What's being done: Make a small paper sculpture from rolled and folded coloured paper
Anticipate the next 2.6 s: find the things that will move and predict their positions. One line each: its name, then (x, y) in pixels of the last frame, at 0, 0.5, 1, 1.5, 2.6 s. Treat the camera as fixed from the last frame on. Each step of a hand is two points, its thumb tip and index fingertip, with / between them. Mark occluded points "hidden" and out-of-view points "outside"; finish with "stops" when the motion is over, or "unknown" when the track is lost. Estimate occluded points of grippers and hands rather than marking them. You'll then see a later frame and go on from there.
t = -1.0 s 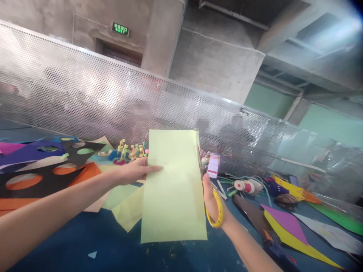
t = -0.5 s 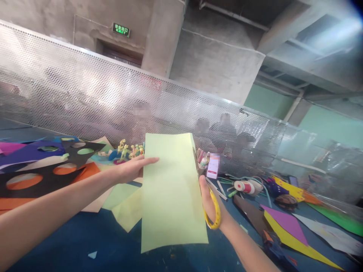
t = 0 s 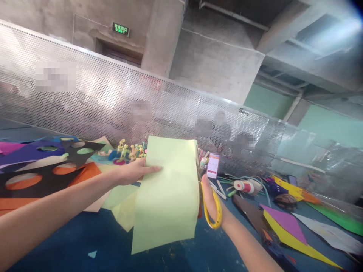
large light green paper sheet: (168, 192) (169, 193) (169, 194) (169, 194) (173, 199)

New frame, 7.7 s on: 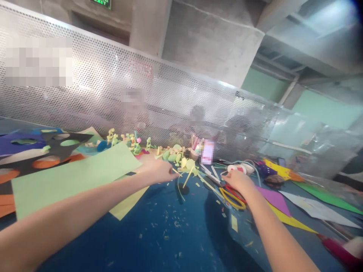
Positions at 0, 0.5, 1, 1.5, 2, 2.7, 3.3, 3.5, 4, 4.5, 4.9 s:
narrow light green paper strip: (179, 188) (165, 177) (159, 180) (167, 184) (164, 192) (162, 207) (180, 221) (180, 221) (153, 224) (134, 225) (133, 224)
left hand: (178, 176)/(169, 178) (175, 171)/(171, 174) (163, 173)/(165, 175) (165, 188)/(168, 191) (160, 184)/(164, 186) (162, 180)/(162, 179) (164, 178)/(163, 181) (164, 178)/(164, 179) (166, 180)/(163, 179) (167, 184)/(167, 189) (167, 188)/(167, 194)
right hand: (222, 177)/(228, 184) (209, 185)/(210, 185) (208, 170)/(210, 172) (171, 187)/(167, 184) (163, 195)/(164, 195) (170, 193)/(169, 193) (167, 185)/(169, 191) (169, 186)/(171, 191) (168, 191)/(169, 181) (171, 187)/(170, 187) (171, 187)/(168, 187)

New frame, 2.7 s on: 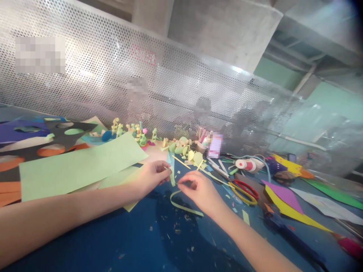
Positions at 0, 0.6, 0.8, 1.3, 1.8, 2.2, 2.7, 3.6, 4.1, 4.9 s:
narrow light green paper strip: (173, 199) (194, 215) (193, 215) (165, 217) (144, 217) (143, 216) (143, 214) (142, 214) (142, 214) (144, 210)
left hand: (172, 171)/(171, 171) (174, 170)/(172, 173) (175, 170)/(173, 171) (177, 172)/(173, 171) (177, 176)/(178, 181) (178, 180)/(178, 187) (179, 183)/(181, 184) (179, 186)/(178, 182) (181, 186)/(178, 184) (181, 183)/(181, 181)
right hand: (181, 186)/(179, 185) (178, 178)/(179, 184) (180, 178)/(182, 184) (179, 184)/(180, 174) (182, 179)/(181, 179) (183, 179)/(179, 179) (182, 180)/(182, 177) (182, 178)/(182, 183) (182, 180)/(182, 184) (186, 176)/(185, 179)

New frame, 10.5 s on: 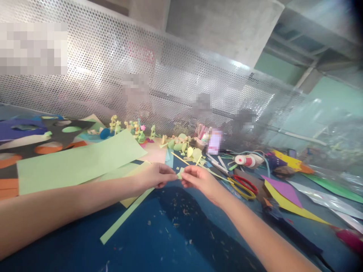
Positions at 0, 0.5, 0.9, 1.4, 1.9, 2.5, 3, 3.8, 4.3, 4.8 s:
narrow light green paper strip: (136, 205) (136, 204) (135, 204) (132, 206) (131, 207) (129, 208) (129, 208) (130, 207) (130, 206) (134, 209)
left hand: (180, 176)/(176, 180) (179, 178)/(177, 180) (181, 178)/(179, 185) (180, 177)/(180, 186) (179, 178)/(179, 183) (178, 179)/(178, 182) (177, 174)/(178, 181) (178, 177)/(176, 184) (177, 176)/(175, 183) (177, 176)/(177, 178)
right hand: (181, 174)/(182, 176) (181, 175)/(182, 176) (180, 178)/(181, 177) (178, 179)/(180, 180) stops

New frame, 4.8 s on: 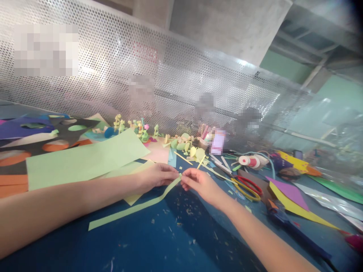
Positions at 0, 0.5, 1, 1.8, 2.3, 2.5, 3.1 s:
narrow light green paper strip: (138, 207) (152, 218) (189, 223) stops

